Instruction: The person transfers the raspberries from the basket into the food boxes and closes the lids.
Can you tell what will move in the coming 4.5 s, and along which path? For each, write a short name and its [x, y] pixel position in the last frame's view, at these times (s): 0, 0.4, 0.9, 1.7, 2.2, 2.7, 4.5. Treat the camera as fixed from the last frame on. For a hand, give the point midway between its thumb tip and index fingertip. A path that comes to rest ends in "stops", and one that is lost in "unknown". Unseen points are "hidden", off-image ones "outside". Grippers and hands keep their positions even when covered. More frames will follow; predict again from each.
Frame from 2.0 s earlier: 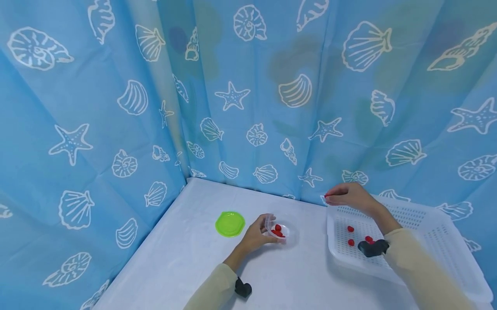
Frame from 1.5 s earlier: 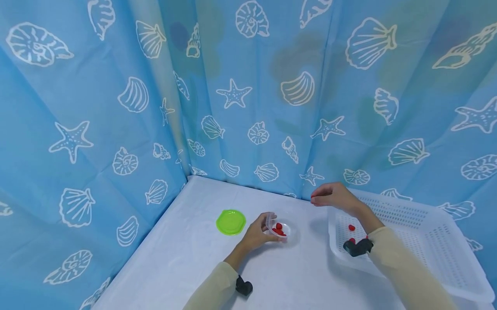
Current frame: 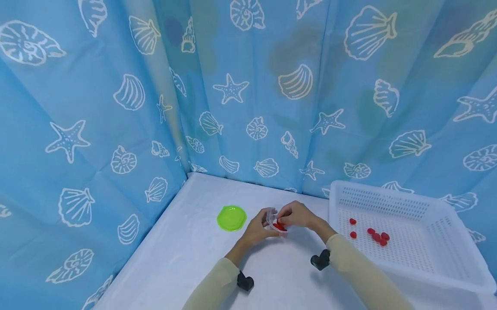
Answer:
right hand: [281, 216] [281, 217] [281, 213] [339, 198] [362, 217] [367, 226] [356, 222]

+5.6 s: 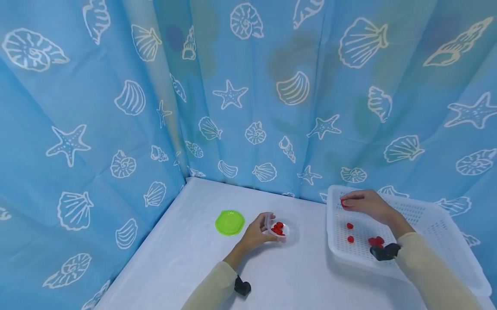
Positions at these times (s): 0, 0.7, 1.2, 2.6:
red raspberry: [344, 203] [303, 199] [284, 215] [280, 225]
right hand: [341, 200] [304, 195] [284, 209] [283, 218]

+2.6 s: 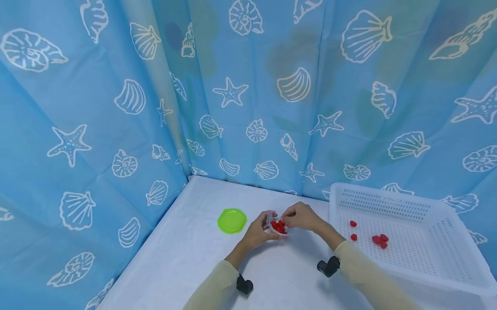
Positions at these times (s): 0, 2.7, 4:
red raspberry: [384, 238] [381, 234] [327, 200]
right hand: [285, 217] [373, 227] [326, 198]

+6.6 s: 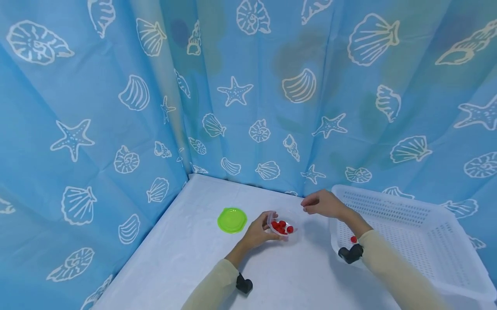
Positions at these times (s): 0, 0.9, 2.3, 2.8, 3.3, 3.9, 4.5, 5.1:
red raspberry: [375, 242] [375, 242] hidden [372, 227] [368, 220] [364, 198] [338, 191] [310, 197]
right hand: [303, 205] [360, 215] unknown

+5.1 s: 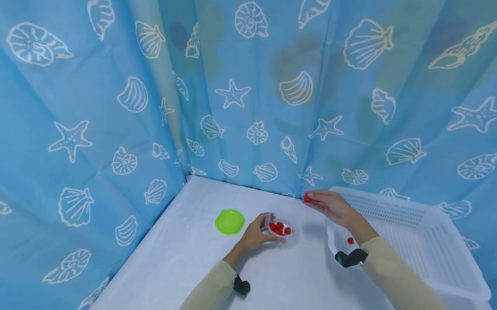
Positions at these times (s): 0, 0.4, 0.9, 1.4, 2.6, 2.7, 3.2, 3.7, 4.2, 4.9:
red raspberry: [308, 198] [291, 210] [284, 219] [282, 223] hidden hidden hidden hidden hidden hidden
right hand: [309, 192] [293, 204] [284, 210] [283, 214] [304, 203] [311, 200] [340, 204] [346, 218] [345, 223] [347, 224]

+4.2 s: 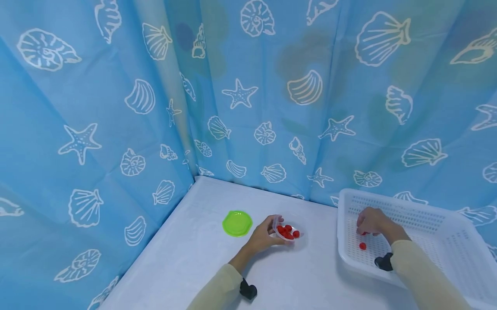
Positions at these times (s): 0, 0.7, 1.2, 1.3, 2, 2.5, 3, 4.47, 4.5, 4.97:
red raspberry: [363, 232] [362, 231] [355, 213] [354, 211] [332, 198] [306, 203] [295, 211] [288, 229] [288, 229] hidden
right hand: [357, 227] [359, 228] [353, 215] [352, 210] [332, 195] [307, 200] [296, 209] [293, 222] [293, 221] [323, 202]

